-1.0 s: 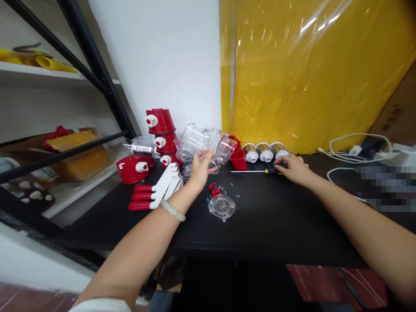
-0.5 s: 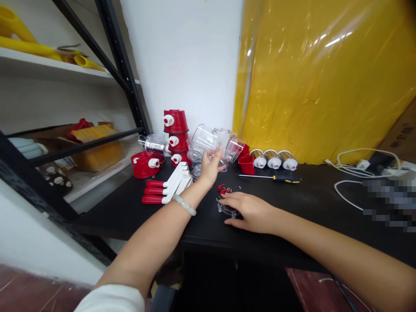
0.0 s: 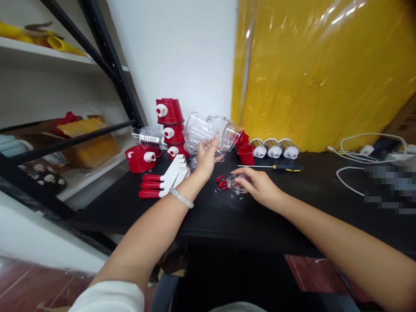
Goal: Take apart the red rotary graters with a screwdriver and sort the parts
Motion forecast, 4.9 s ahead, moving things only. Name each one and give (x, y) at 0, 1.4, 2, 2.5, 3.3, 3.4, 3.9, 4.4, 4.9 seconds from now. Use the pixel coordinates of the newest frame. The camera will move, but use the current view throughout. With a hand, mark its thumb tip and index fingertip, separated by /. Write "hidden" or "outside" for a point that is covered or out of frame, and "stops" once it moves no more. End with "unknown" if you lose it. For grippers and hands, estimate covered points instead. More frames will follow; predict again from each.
clear plastic grater housing: (210, 135) (146, 97) (144, 140) (194, 148) (188, 135) (202, 137) (224, 139) stops
clear round plastic base: (237, 184) (236, 170) (210, 170) (214, 170) stops
left hand: (217, 137)/(212, 141) (167, 109)/(147, 109) (145, 152)/(143, 150) (196, 169)/(190, 156) (209, 154)/(178, 135) (216, 154)/(189, 139) (236, 150)/(220, 135) (238, 151)/(228, 135) (238, 147)/(227, 134)
right hand: (235, 181)/(231, 177) (236, 161)/(236, 161) (214, 162)/(216, 163) (212, 156)/(217, 122) (243, 120)/(236, 116) (244, 138)/(238, 133) (247, 141)/(248, 137) stops

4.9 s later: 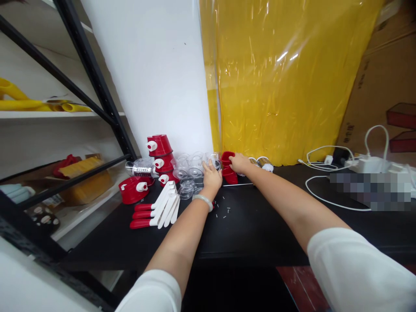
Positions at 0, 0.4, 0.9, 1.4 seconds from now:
left hand: (221, 170)/(211, 159) (220, 172)/(209, 160) (215, 181)/(208, 167) (194, 173)/(197, 172)
right hand: (230, 165)/(231, 160) (229, 164)/(230, 160) (215, 159)/(213, 149) (214, 172)/(212, 161)

